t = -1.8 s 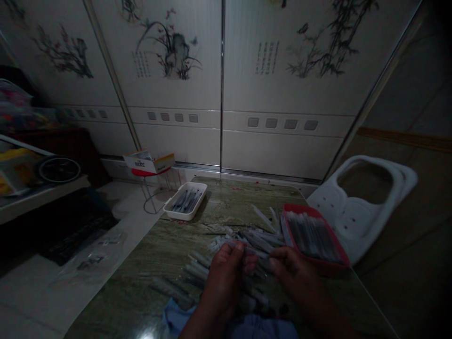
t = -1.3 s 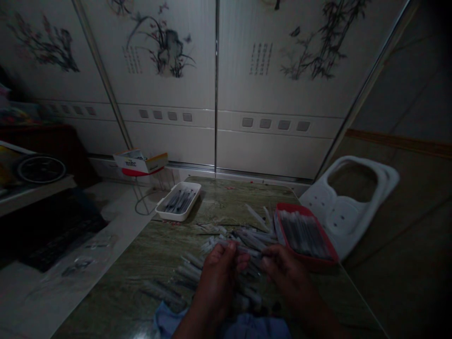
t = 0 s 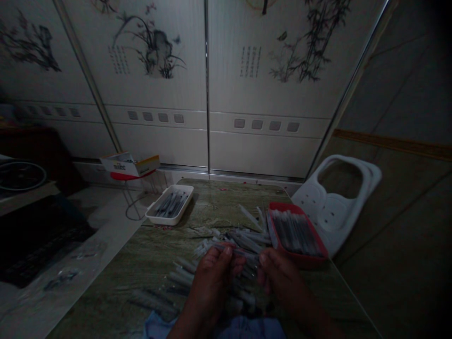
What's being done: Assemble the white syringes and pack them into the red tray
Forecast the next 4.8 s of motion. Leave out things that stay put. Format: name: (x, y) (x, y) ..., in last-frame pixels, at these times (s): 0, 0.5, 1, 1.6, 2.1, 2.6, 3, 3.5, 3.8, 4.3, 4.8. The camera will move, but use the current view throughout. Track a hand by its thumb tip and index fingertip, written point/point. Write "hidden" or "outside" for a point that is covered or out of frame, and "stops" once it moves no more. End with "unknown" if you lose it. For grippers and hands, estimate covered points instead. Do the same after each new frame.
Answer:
translucent white syringe barrel: (244, 253) (244, 253) (242, 254) (236, 260) hidden hidden hidden hidden hidden hidden hidden
translucent white syringe: hidden hidden hidden hidden hidden hidden (251, 264) (244, 250) (247, 250) (248, 252) (242, 256)
left hand: (232, 247)/(233, 248) (231, 247)/(233, 250) (235, 248)/(236, 248) (239, 259)/(238, 259) (246, 301)/(253, 296) (251, 293)/(253, 297) (249, 268)/(252, 268) (222, 245)/(220, 242) (227, 247)/(224, 247) (228, 247)/(226, 248) (223, 246)/(224, 239)
right hand: (261, 255)/(260, 275) (259, 257)/(259, 277) (255, 257)/(253, 260) (284, 243)/(280, 254) (294, 241)/(288, 252) (294, 240)/(287, 252) (294, 239)/(287, 252) (284, 244)/(279, 257) (280, 246)/(275, 258) (275, 250)/(271, 261) (254, 265)/(249, 258)

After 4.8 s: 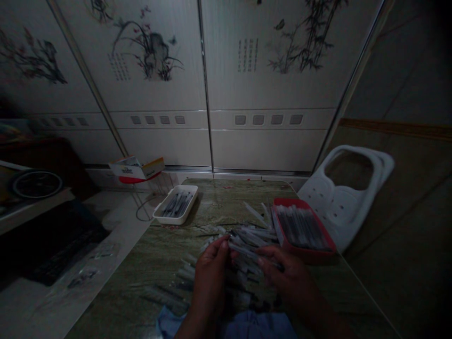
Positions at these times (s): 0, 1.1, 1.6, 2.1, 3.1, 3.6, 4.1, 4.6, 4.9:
translucent white syringe: (247, 252) (246, 256) (258, 244) (312, 222) (305, 225) hidden hidden hidden hidden
left hand: (228, 243)/(229, 236) (226, 244)/(227, 238) (227, 241)/(218, 230) (225, 242)/(225, 239) (220, 240)/(220, 239) (212, 239)/(210, 236) (207, 239)/(203, 235) (206, 239)/(203, 236) (214, 240)/(211, 237)
right hand: (259, 261)/(254, 254) (256, 262)/(251, 261) (271, 253)/(266, 255) (322, 234)/(323, 230) (316, 235)/(315, 229) (278, 262)/(275, 264) (269, 288)/(264, 288) (267, 288)/(265, 290) (270, 284)/(270, 289)

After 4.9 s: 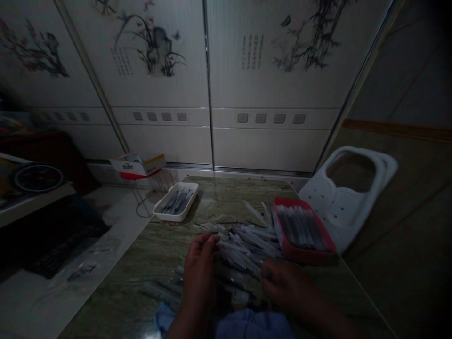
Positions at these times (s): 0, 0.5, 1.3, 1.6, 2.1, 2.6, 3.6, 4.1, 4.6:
thin syringe plunger rod: (260, 270) (250, 263) (265, 240) (269, 242) stops
translucent white syringe barrel: hidden hidden hidden hidden hidden hidden (229, 245) (210, 237) (214, 239)
left hand: (214, 238)/(210, 234) (243, 247)/(247, 257) (204, 233)/(201, 229) (216, 245)/(216, 242) (221, 279)/(232, 279) (211, 260)/(219, 254) (226, 251)/(227, 249) (205, 235)/(203, 237) (216, 247)/(223, 234)
right hand: (269, 283)/(268, 288) (258, 271)/(262, 278) (280, 242)/(277, 247) (284, 240)/(281, 247) (286, 240)/(283, 250) (288, 240)/(285, 248) stops

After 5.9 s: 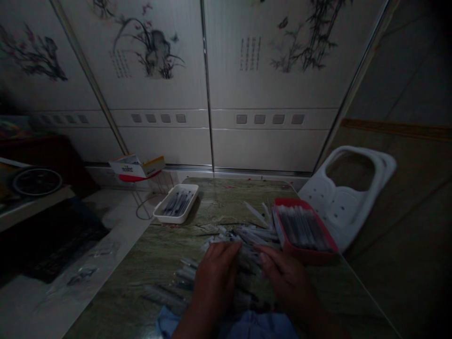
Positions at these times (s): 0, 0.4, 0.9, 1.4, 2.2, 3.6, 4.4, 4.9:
translucent white syringe barrel: (240, 245) (239, 244) (225, 241) (226, 241) (245, 249) (250, 255) (252, 258) (253, 260)
left hand: (232, 263)/(243, 244) (232, 260)/(241, 243) (224, 252)/(229, 236) (226, 252)/(231, 237) (239, 264)/(248, 248) (239, 267)/(251, 250) (241, 269)/(253, 255) (242, 271)/(255, 256)
right hand: (263, 258)/(253, 249) (264, 259)/(257, 255) (268, 293)/(263, 296) (261, 298)/(257, 297) (261, 259)/(259, 257) (259, 264)/(256, 264) (261, 259)/(263, 275) (258, 262)/(262, 279)

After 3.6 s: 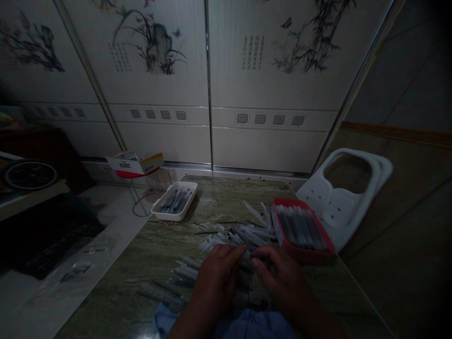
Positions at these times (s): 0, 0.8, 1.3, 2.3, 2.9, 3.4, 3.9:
left hand: (237, 265)/(249, 249) (239, 267)/(251, 254) (240, 269)/(253, 254) (241, 268)/(253, 253) (229, 243)/(236, 246) stops
right hand: (257, 262)/(254, 263) (260, 258)/(261, 274) (256, 261)/(260, 277) (255, 261)/(257, 273) (260, 257)/(261, 270) (263, 251)/(265, 273) (263, 252)/(262, 273)

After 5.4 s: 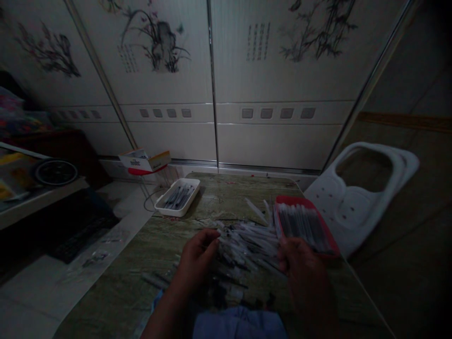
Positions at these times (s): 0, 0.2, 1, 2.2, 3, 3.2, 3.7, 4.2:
translucent white syringe barrel: hidden hidden hidden (240, 244) (233, 252) stops
left hand: (221, 241)/(220, 238) (222, 257)/(229, 250) (227, 259)/(231, 261) (222, 245)/(223, 248) (218, 240)/(221, 241) (220, 241)/(222, 238) stops
right hand: (283, 239)/(281, 253) (287, 239)/(285, 253) (283, 240)/(282, 256) (284, 241)/(283, 257) (247, 263)/(244, 257) (245, 266)/(239, 258) (246, 269)/(238, 259) (245, 265)/(238, 256)

